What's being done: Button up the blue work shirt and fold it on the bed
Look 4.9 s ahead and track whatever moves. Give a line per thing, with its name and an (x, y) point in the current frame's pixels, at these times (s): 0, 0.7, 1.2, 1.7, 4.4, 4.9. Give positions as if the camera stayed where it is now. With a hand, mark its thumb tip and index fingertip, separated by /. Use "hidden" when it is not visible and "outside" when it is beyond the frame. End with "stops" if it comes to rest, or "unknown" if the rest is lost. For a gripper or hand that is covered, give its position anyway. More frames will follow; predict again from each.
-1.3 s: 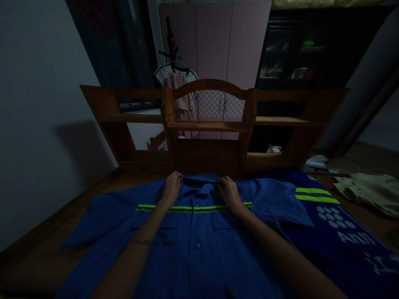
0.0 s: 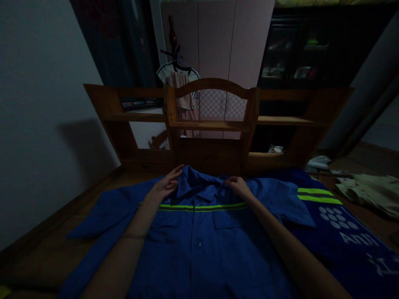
left hand: (181, 173)/(183, 166) (186, 175)/(183, 162) (186, 176)/(186, 169) (184, 176)/(183, 175) unknown
right hand: (225, 182)/(226, 182) (222, 181)/(222, 174) (215, 174)/(217, 168) unknown

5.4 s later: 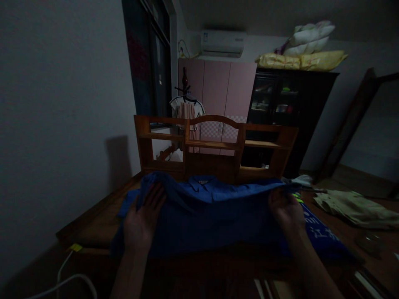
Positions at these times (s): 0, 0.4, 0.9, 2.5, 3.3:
blue work shirt with neon stripe: (209, 218) (201, 201) (201, 211) (200, 214) (203, 226)
left hand: (138, 198)/(153, 186) (159, 167)/(166, 166) (171, 187)/(169, 181) (206, 186)/(202, 178) (202, 171)/(203, 168)
right hand: (283, 189)/(278, 183) (246, 172)/(241, 168) (232, 180)/(230, 179) (212, 234)/(211, 234) (262, 247)/(249, 227)

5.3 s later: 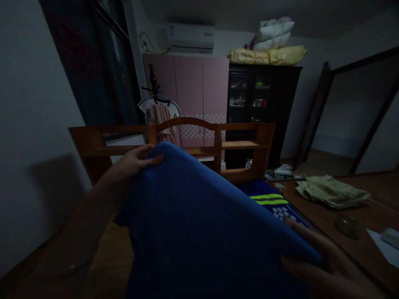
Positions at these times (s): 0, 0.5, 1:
blue work shirt with neon stripe: (203, 233) (270, 225) (274, 222)
left hand: (163, 158)/(163, 150) (267, 172)/(262, 168) (258, 202)/(252, 189)
right hand: (289, 253)/(282, 223) (331, 241)/(327, 240) (335, 234)/(341, 228)

